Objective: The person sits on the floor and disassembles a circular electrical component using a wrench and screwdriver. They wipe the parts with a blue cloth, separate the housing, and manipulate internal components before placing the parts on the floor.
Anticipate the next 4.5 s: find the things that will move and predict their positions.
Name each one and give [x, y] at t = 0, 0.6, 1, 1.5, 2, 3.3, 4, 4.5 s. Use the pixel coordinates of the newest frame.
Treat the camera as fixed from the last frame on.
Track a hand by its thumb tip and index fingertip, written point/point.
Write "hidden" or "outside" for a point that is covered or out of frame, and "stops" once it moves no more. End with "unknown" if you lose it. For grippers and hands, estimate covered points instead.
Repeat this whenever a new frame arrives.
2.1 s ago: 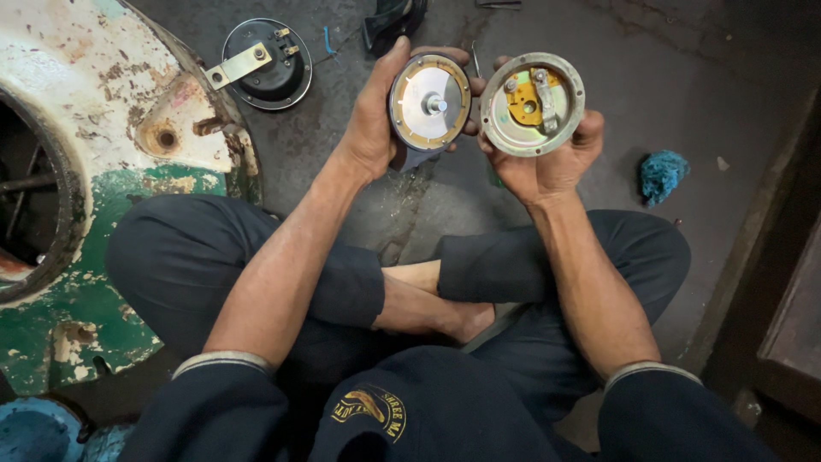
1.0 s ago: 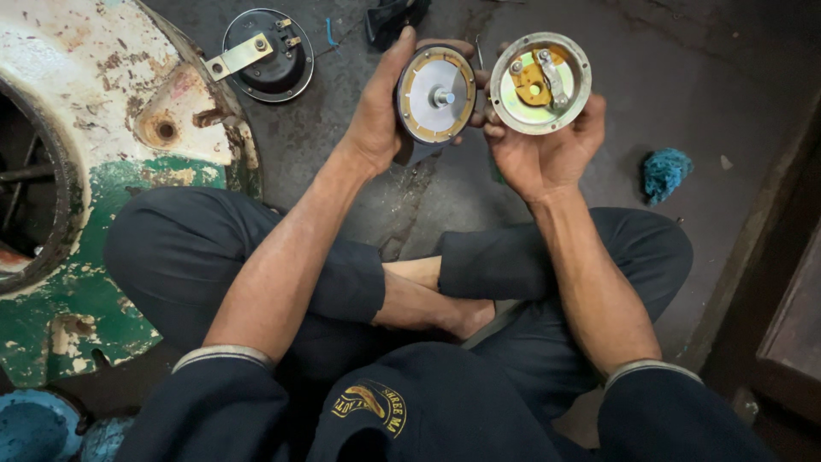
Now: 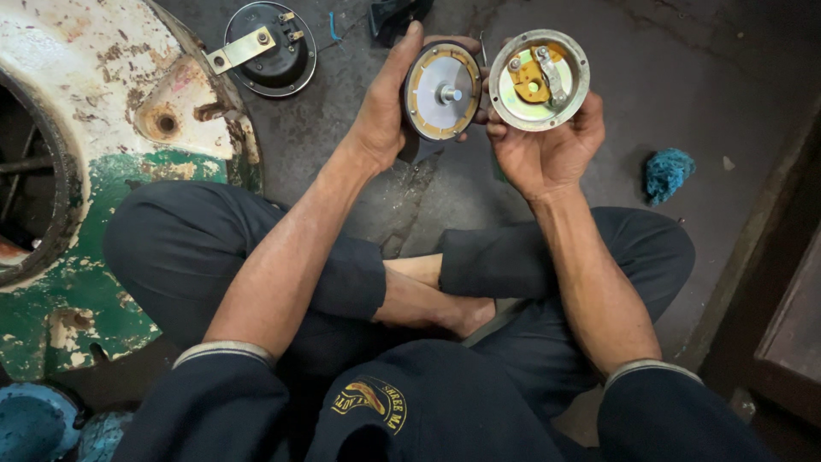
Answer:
round metal horn housing with yellow insert: [539, 80] [539, 79] [544, 72] [546, 92] [568, 181] [400, 211] [236, 91] [256, 77]
black horn half with silver diaphragm disc: [443, 91] [444, 88] [393, 95] [362, 113] [355, 101] stops
left hand: [406, 26]/[474, 49] [407, 24]/[475, 45] [364, 50]/[392, 86] [338, 64]/[331, 92] [303, 44]/[295, 58] [365, 181]/[394, 165] [173, 63]/[204, 50] [202, 36]/[240, 29]
right hand: [597, 89]/[515, 70] [598, 86]/[518, 68] [583, 87]/[537, 59] [587, 113]/[556, 78] [607, 202]/[581, 156] [447, 197]/[433, 160] [456, 125]/[449, 110] [456, 106]/[451, 92]

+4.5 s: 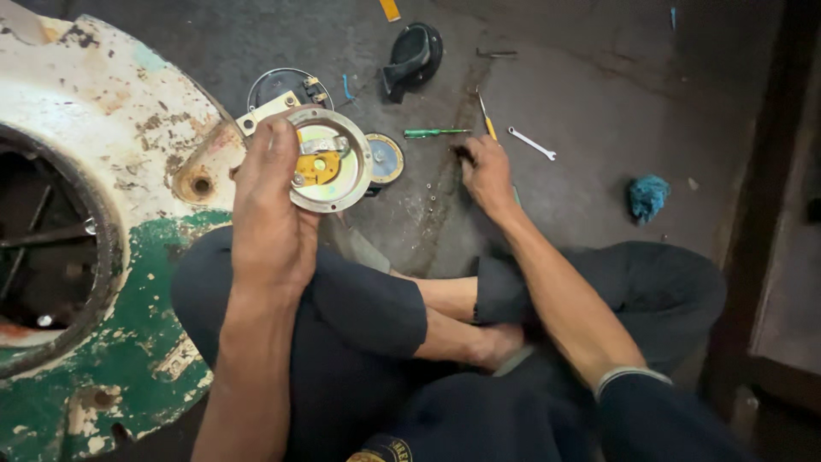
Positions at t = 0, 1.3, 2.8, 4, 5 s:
round metal horn housing with yellow insert: [321, 159] [315, 160] [326, 177] [352, 192] [369, 188]
blue cloth: [648, 198] [648, 198] [648, 198] [324, 258] [379, 213]
left hand: [273, 122]/[306, 111] [234, 137]/[296, 87] [266, 159]/[311, 112] [293, 150]/[362, 151] [340, 152]/[370, 144]
right hand: [464, 158]/[459, 145] [429, 191]/[425, 182] [576, 141]/[581, 132] [358, 277]/[339, 243] [411, 247]/[400, 246]

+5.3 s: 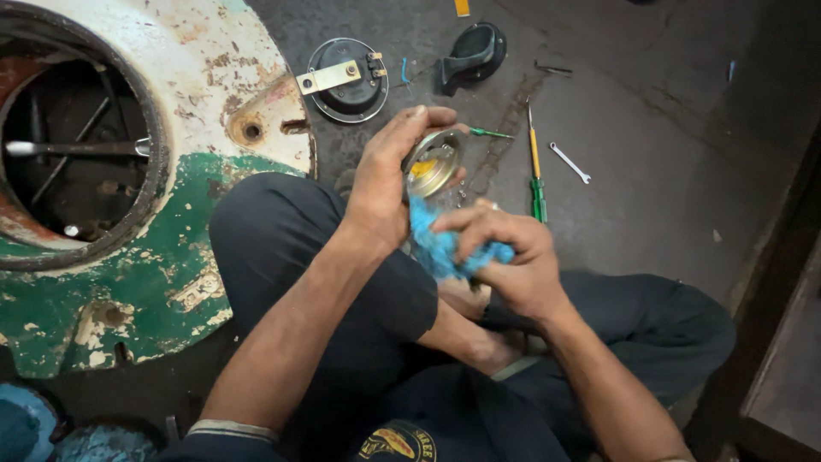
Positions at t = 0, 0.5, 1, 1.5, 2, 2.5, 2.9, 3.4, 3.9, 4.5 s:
round metal horn housing with yellow insert: [434, 163] [437, 170] [440, 180] [433, 180] [427, 181] [433, 175] [448, 176] [445, 177] [439, 179] [490, 249]
blue cloth: [449, 244] [487, 262] [481, 209] [448, 186] [450, 184] [471, 207] [477, 241] [437, 235] [458, 199] [510, 244]
left hand: [414, 116]/[444, 118] [423, 114]/[457, 121] [432, 120]/[470, 132] [442, 136]/[453, 151] [430, 136]/[448, 150] [423, 127]/[453, 137] [430, 123]/[465, 134] [428, 129]/[459, 144] [431, 132]/[453, 142] [503, 220]/[519, 208]
right hand: [465, 265]/[464, 257] [526, 275]/[526, 274] [505, 243]/[502, 235] [451, 212]/[448, 199] [441, 228]/[438, 215] [489, 239]/[482, 228] [502, 270]/[491, 258] [440, 272]/[438, 262] [462, 248]/[457, 241] [516, 270]/[516, 263]

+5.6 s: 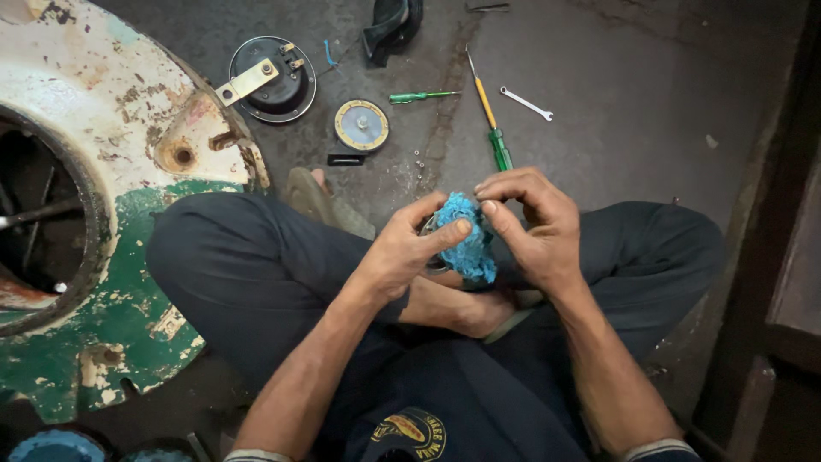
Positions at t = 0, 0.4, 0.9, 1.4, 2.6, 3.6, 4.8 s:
round metal horn housing with yellow insert: [439, 240] [441, 240] [441, 240] [443, 244] hidden hidden [478, 258]
blue cloth: [466, 239] [467, 240] [466, 248] [466, 256] [476, 349] [486, 321] [510, 266]
left hand: [468, 227]/[468, 218] [469, 232]/[472, 219] [472, 236]/[474, 223] [476, 246]/[473, 242] [485, 351]/[506, 347] [490, 294]/[504, 277] [491, 281]/[512, 237]
right hand: [484, 208]/[483, 195] [482, 213]/[481, 203] [475, 220]/[472, 207] [507, 198]/[503, 189] outside [500, 326]/[495, 272] [540, 279]/[532, 237]

